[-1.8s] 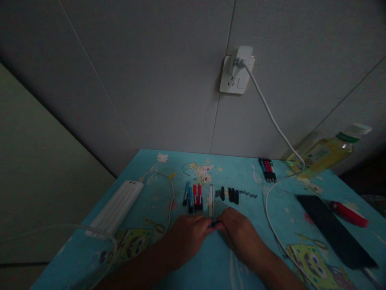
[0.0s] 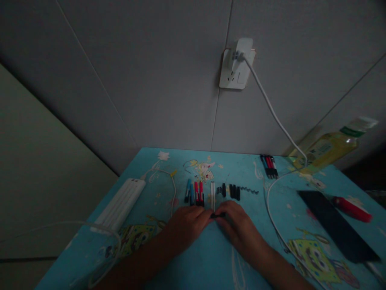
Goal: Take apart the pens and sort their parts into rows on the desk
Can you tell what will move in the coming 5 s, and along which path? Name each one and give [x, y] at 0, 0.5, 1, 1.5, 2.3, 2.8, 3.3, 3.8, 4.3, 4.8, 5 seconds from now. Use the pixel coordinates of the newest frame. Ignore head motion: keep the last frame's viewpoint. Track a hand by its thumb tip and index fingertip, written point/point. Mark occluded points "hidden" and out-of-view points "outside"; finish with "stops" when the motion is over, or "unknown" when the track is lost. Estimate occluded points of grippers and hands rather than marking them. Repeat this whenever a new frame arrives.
black pen grip: [218, 215] [218, 214] [215, 214] [225, 205] [229, 191] hidden hidden hidden hidden hidden hidden
left hand: [210, 220]/[209, 218] [209, 219]/[210, 216] [210, 219]/[209, 217] [202, 212]/[209, 207] [201, 209]/[204, 208] [200, 209]/[204, 209] stops
right hand: [219, 218]/[216, 216] [219, 219]/[214, 214] [221, 216]/[214, 215] [229, 209]/[223, 205] [232, 193]/[227, 187] [229, 196]/[226, 189] [237, 194]/[234, 191] [232, 195]/[229, 192] [229, 198]/[224, 189] [230, 195]/[227, 189] [227, 195]/[224, 188]

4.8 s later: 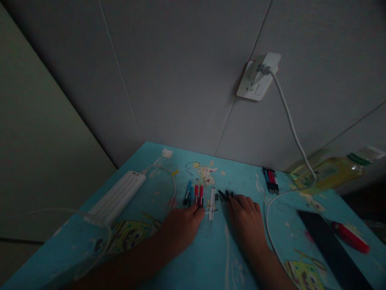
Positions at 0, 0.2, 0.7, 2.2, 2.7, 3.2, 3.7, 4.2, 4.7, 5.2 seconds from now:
blue pen barrel: hidden hidden hidden hidden hidden [204, 212] hidden hidden hidden [216, 216]
white pen refill: [211, 211] [211, 212] [211, 212] [205, 209] [216, 209] [212, 204] [209, 198] [211, 197] hidden hidden
left hand: [197, 216]/[202, 217] [197, 217]/[202, 217] [198, 216]/[202, 217] [199, 219]/[201, 208] [208, 231]/[217, 226] [204, 221]/[213, 213] [203, 223]/[211, 218] [204, 224]/[208, 222] [206, 222]/[210, 217] [207, 220]/[216, 212]
right hand: [230, 205]/[228, 197] [227, 204]/[224, 196] [230, 201]/[231, 203] [212, 210]/[209, 205] [220, 207]/[216, 198] [216, 213]/[210, 204] [213, 217]/[209, 210] [213, 217]/[208, 209] [214, 221]/[209, 214] [216, 220]/[214, 214]

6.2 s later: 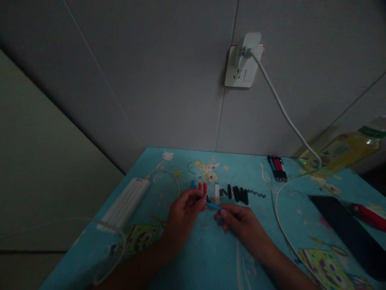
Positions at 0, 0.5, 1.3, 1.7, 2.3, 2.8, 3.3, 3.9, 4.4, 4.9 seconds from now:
blue pen barrel: [212, 205] [211, 223] [209, 200] hidden hidden hidden hidden hidden [204, 195] [204, 195]
blue pen: [274, 168] [274, 168] [274, 168] [274, 168] [274, 168] [274, 168] [273, 166] [246, 172] [221, 219] [220, 216]
black pen grip: hidden hidden hidden hidden hidden hidden hidden [257, 182] [225, 219] [224, 216]
left hand: [204, 199]/[202, 194] [208, 231]/[211, 222] [204, 213]/[211, 196] [207, 211]/[212, 199] [202, 207]/[207, 197] [205, 207]/[209, 198] [208, 209]/[210, 201] [206, 208]/[215, 193] [211, 224]/[220, 215] [213, 221]/[218, 215]
right hand: [219, 213]/[215, 219] [212, 237]/[205, 234] [226, 219]/[220, 216] [234, 211]/[230, 201] [208, 197]/[205, 194] [267, 177]/[265, 175] [278, 176]/[282, 180] [261, 189]/[262, 190] [231, 216]/[230, 229] [232, 216]/[227, 221]

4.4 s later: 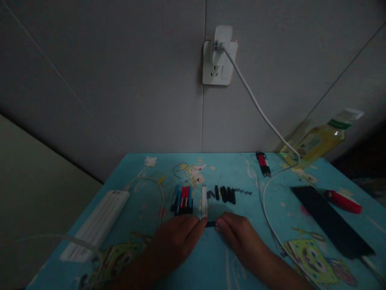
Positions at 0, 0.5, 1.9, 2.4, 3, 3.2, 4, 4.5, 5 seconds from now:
blue pen: [208, 225] [206, 223] [201, 217] [206, 235] [204, 235] [205, 235] [207, 232] stops
black pen grip: [212, 224] [210, 222] [206, 215] [212, 235] [210, 234] [212, 235] [212, 230] [215, 229] [215, 230]
left hand: [197, 232]/[206, 221] [200, 228]/[205, 221] [198, 222]/[202, 214] [200, 235]/[202, 234] [202, 237]/[200, 236] [199, 239]/[207, 232] [203, 237]/[205, 227] [201, 234]/[205, 226] [204, 235]/[206, 223]
right hand: [218, 221]/[218, 234] [218, 221]/[214, 226] [257, 195]/[253, 188] [216, 229]/[218, 249] [214, 234]/[214, 242] [213, 240]/[207, 244] [216, 235]/[211, 235] [213, 233]/[212, 237] [213, 235]/[212, 233]

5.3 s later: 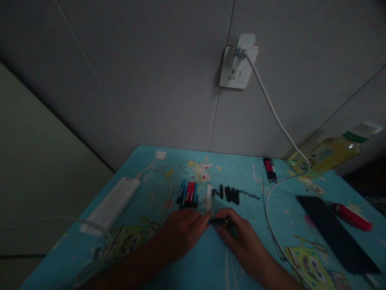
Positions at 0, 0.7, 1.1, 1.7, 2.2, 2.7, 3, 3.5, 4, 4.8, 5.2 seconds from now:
blue pen: [209, 222] [211, 221] [209, 221] [206, 221] [204, 220] [199, 223] [199, 224] [200, 225] stops
black pen grip: [218, 221] [216, 221] [233, 200] [225, 206] [219, 214] [228, 196] hidden hidden hidden hidden hidden
white pen refill: hidden hidden [208, 204] [208, 206] [214, 218] [213, 224] [214, 224] [214, 226] stops
left hand: [205, 226]/[211, 215] [202, 224]/[209, 219] [191, 211]/[200, 205] [199, 213]/[202, 211] [207, 223]/[206, 224] [196, 224]/[203, 220] [194, 226]/[204, 220] [193, 227]/[204, 221] [195, 226]/[204, 221] stops
right hand: [218, 227]/[216, 222] [224, 221]/[216, 219] [239, 202]/[234, 198] [232, 208]/[229, 200] [222, 217]/[219, 211] [234, 201]/[227, 193] [228, 201]/[223, 194] [226, 201]/[222, 192] [231, 200]/[227, 191] [227, 200]/[222, 189] [229, 201]/[220, 192]

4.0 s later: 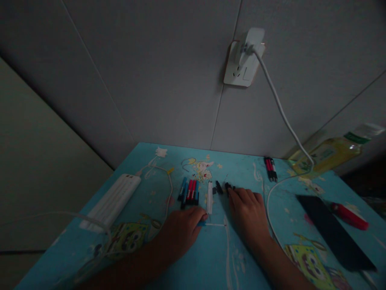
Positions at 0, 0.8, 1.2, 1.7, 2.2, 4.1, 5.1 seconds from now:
blue pen: [201, 224] [202, 224] [203, 224] [203, 225] [201, 222] [198, 202] [203, 210]
white pen refill: [215, 225] [216, 226] [217, 226] [217, 226] [215, 222] [204, 188] [209, 199]
left hand: [196, 223]/[205, 219] [196, 223]/[204, 220] [198, 224]/[206, 221] [197, 224]/[205, 221] [195, 223]/[207, 214] [200, 209]/[203, 192] [206, 215]/[209, 201]
right hand: [233, 198]/[228, 190] [229, 198]/[223, 187] [230, 199]/[221, 190] [228, 198]/[221, 187] [222, 198]/[219, 190] [221, 195]/[218, 189] [213, 207]/[207, 197]

